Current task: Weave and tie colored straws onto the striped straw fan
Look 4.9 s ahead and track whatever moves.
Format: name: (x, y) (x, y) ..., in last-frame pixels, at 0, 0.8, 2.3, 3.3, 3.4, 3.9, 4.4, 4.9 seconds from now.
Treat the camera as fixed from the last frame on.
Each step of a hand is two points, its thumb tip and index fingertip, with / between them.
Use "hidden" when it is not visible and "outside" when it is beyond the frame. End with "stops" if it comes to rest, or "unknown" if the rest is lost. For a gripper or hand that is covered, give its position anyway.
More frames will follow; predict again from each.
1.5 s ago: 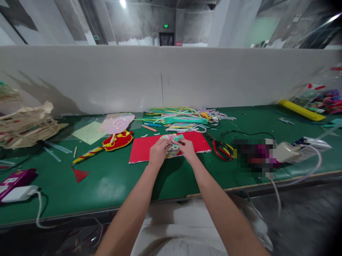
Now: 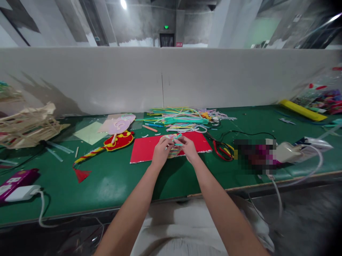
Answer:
left hand: (173, 145)/(174, 145) (170, 142)/(167, 143) (170, 143)/(170, 147) (170, 144)/(171, 146) (170, 145)/(171, 145) (172, 145)/(171, 145) (171, 146)/(173, 145) (171, 144)/(169, 144)

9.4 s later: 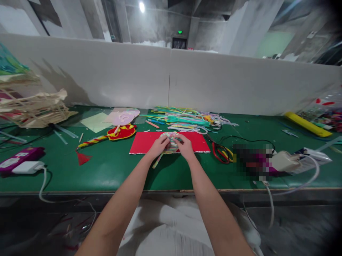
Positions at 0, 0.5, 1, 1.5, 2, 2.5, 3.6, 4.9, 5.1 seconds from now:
right hand: (174, 139)/(173, 138) (173, 140)/(172, 139) (183, 133)/(177, 132) (177, 138)/(176, 138) (174, 140)/(173, 138) (173, 140)/(173, 138) (176, 137)/(175, 136) (174, 139)/(173, 138) (174, 139)/(175, 139)

